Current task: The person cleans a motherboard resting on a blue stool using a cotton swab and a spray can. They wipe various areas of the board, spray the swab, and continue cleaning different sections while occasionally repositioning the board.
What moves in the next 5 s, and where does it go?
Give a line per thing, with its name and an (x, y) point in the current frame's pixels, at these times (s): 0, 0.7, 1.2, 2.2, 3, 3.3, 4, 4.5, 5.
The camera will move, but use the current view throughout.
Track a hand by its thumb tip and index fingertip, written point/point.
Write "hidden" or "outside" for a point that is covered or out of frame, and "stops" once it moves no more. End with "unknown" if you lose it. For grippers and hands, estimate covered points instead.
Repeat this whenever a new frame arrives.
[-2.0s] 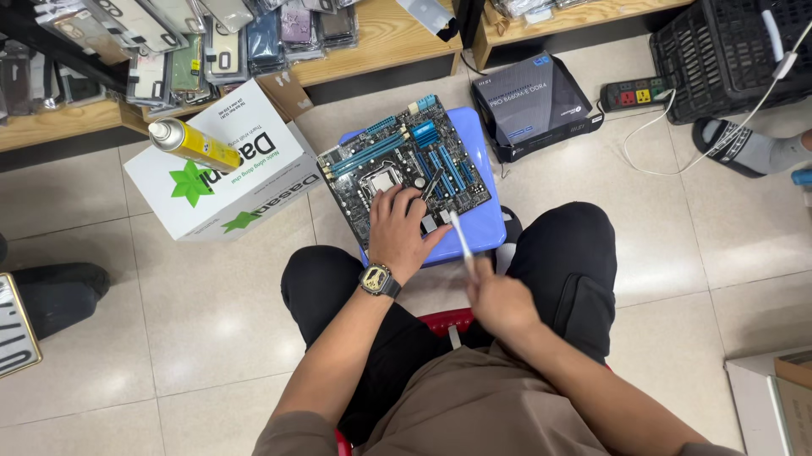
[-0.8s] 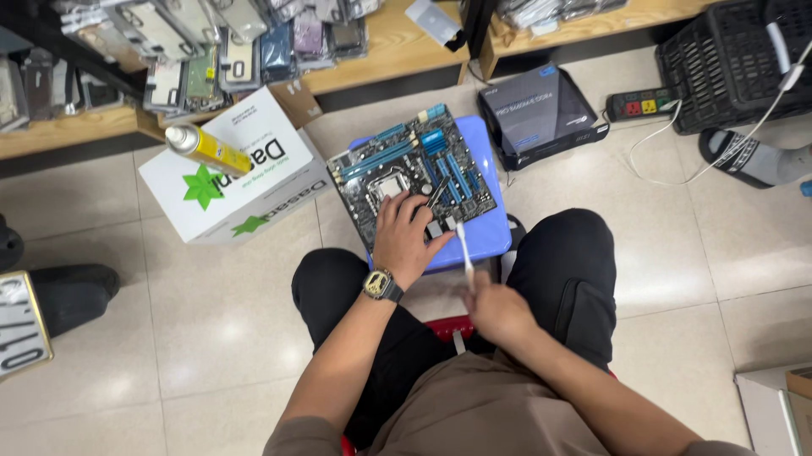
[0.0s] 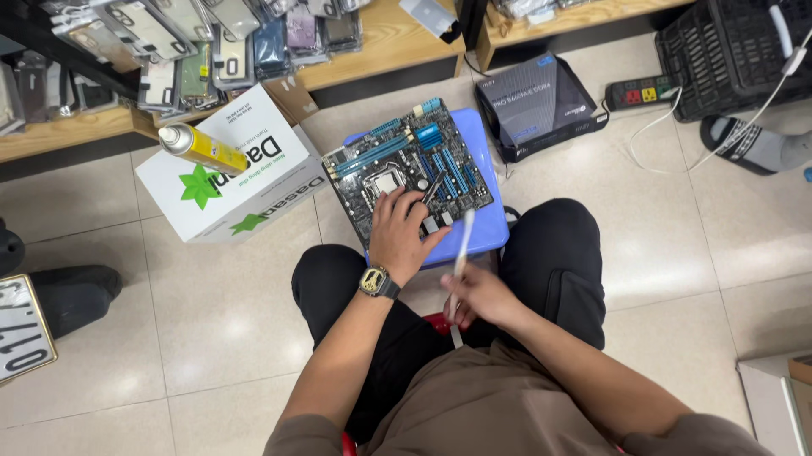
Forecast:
white swab-like cleaning brush: (462, 250) (487, 219) (518, 200) (504, 210) (492, 150) (482, 143) (471, 180) (469, 189) (505, 136)
black tweezers: (431, 191) (423, 206) stops
left hand: (448, 227)/(423, 218) (425, 243)/(406, 224) (425, 244)/(407, 225) (426, 244)/(407, 225) (430, 239)/(412, 227) stops
right hand: (441, 276)/(446, 287) (510, 209)/(511, 203) (537, 194)/(547, 193) (518, 203)/(524, 199) (518, 185)/(516, 161) (499, 188)/(494, 158) (477, 223)/(474, 198) (473, 231)/(469, 203) (533, 149)/(528, 140)

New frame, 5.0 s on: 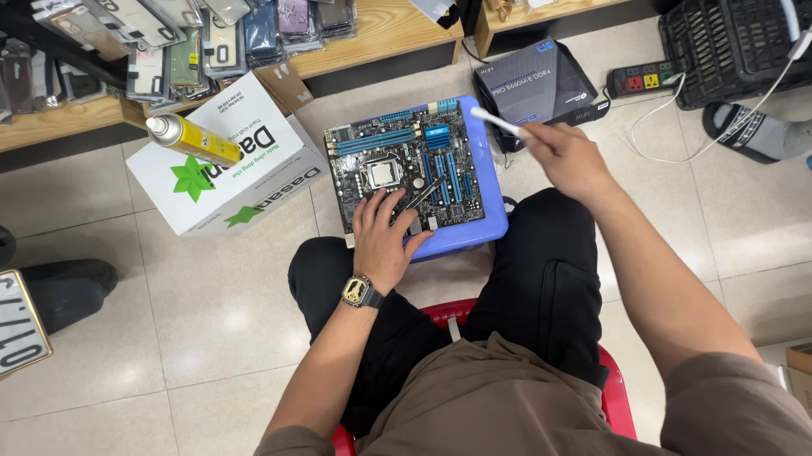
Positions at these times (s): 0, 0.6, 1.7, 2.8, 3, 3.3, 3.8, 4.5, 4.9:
white swab-like cleaning brush: (502, 124) (486, 130) (486, 130) (456, 163) (451, 171) (449, 175) (466, 221) (456, 223) (435, 173)
black tweezers: (421, 196) (420, 196) (421, 194) (406, 180) stops
left hand: (430, 231)/(413, 215) (430, 232)/(412, 215) (429, 232)/(412, 215) (434, 229)/(408, 192) stops
right hand: (532, 137)/(526, 128) (504, 132)/(506, 136) (498, 129)/(503, 132) (474, 210)/(470, 178) (466, 211)/(461, 184) (454, 218)/(454, 191) (480, 256)/(473, 230) (469, 263)/(466, 235) (443, 215)/(439, 185)

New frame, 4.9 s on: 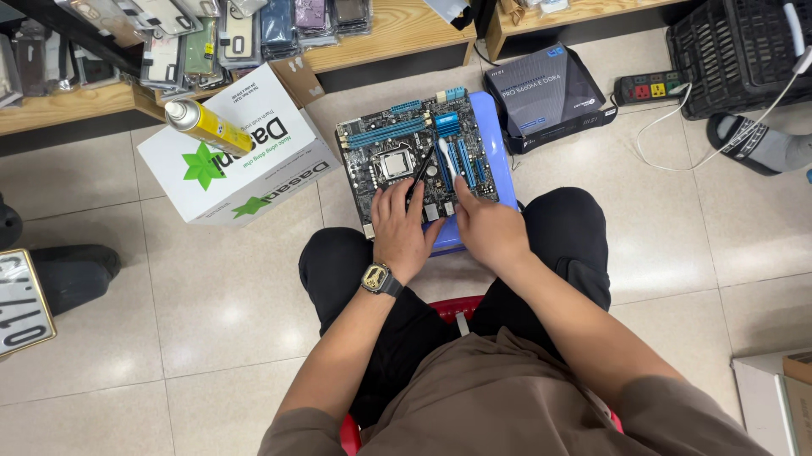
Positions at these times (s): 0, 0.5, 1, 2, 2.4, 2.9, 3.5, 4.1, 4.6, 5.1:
white swab-like cleaning brush: (452, 167) (466, 208) (463, 206) (499, 193) (491, 188) (495, 186) (521, 175) (501, 194) (489, 192) (501, 203)
right hand: (459, 209)/(455, 180) (479, 250)/(473, 226) (478, 249)/(470, 222) (549, 197)/(521, 191) (542, 184)/(514, 182) (540, 175)/(517, 176) (561, 173)/(542, 165) (541, 195)/(523, 185) (532, 197)/(511, 189) (540, 196)/(520, 191)

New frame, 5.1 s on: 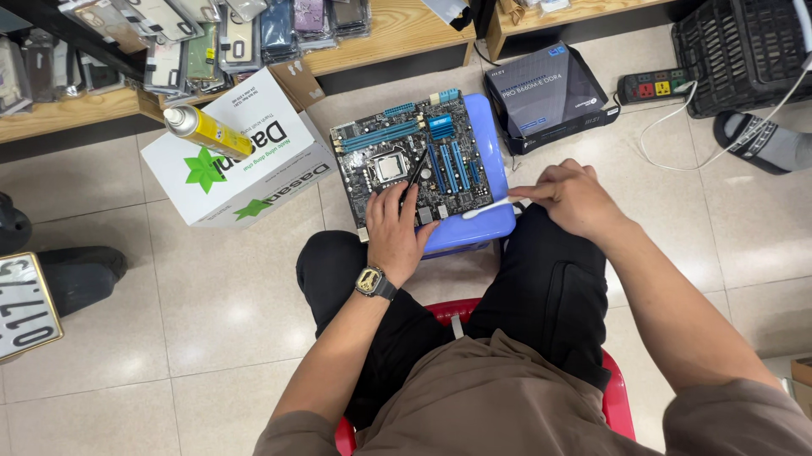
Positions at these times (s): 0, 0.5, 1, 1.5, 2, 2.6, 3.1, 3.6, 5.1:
white swab-like cleaning brush: (495, 205) (453, 199) (455, 200) (447, 204) (453, 192) (441, 188) (449, 199) (455, 200) (446, 201)
black tweezers: (415, 175) (415, 174) (415, 173) (414, 174) (414, 174) (415, 171) (376, 162) (388, 145) hidden
left hand: (436, 220)/(416, 187) (436, 220)/(416, 187) (436, 220)/(415, 186) (436, 220)/(412, 184) (436, 221)/(409, 184) (435, 221)/(407, 184) (395, 206)/(368, 177) (385, 172)/(374, 156) (377, 189)/(339, 168)
right hand: (534, 198)/(514, 194) (501, 211)/(471, 199) (501, 218)/(473, 203) (496, 219)/(465, 205) (503, 207)/(473, 194) (495, 198)/(463, 190) (498, 198)/(471, 193) (503, 202)/(479, 196) (476, 202)/(467, 194)

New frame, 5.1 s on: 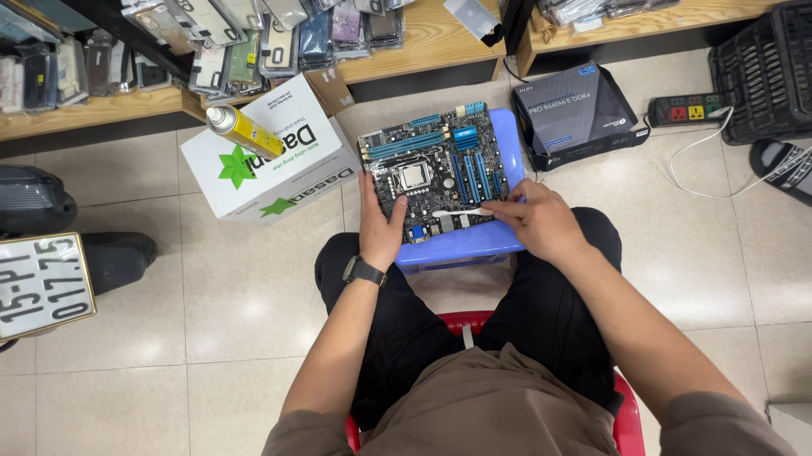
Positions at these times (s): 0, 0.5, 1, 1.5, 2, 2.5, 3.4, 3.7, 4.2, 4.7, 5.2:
white swab-like cleaning brush: (467, 212) (470, 203) (469, 205) (442, 204) (438, 208) (448, 206) (464, 203) (436, 207) (452, 205) (444, 195) (445, 193)
right hand: (498, 215)/(488, 206) (502, 208)/(494, 203) (501, 206)/(491, 197) (476, 203)/(465, 200) (472, 209)/(460, 202) (479, 209)/(468, 203) (500, 205)/(489, 196) (466, 209)/(455, 201) (482, 207)/(474, 203) (477, 195)/(469, 191) (474, 194)/(467, 190)

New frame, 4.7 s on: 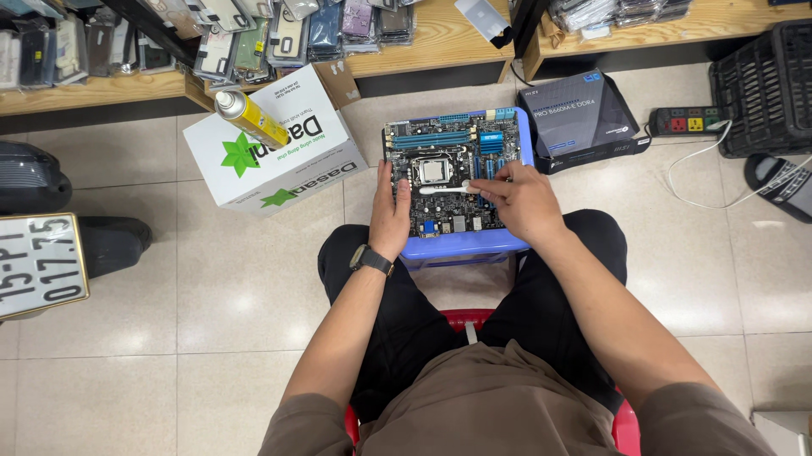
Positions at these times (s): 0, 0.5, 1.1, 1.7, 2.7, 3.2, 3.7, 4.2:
white swab-like cleaning brush: (453, 190) (454, 188) (448, 187) (455, 200) (469, 204) (453, 201) (466, 202) (466, 203)
right hand: (486, 192)/(478, 187) (484, 190)/(476, 186) (481, 192)/(472, 182) (486, 200)/(477, 197) (498, 200)/(491, 194) (483, 202)/(478, 195) (494, 204)/(493, 195) (494, 207)/(492, 202)

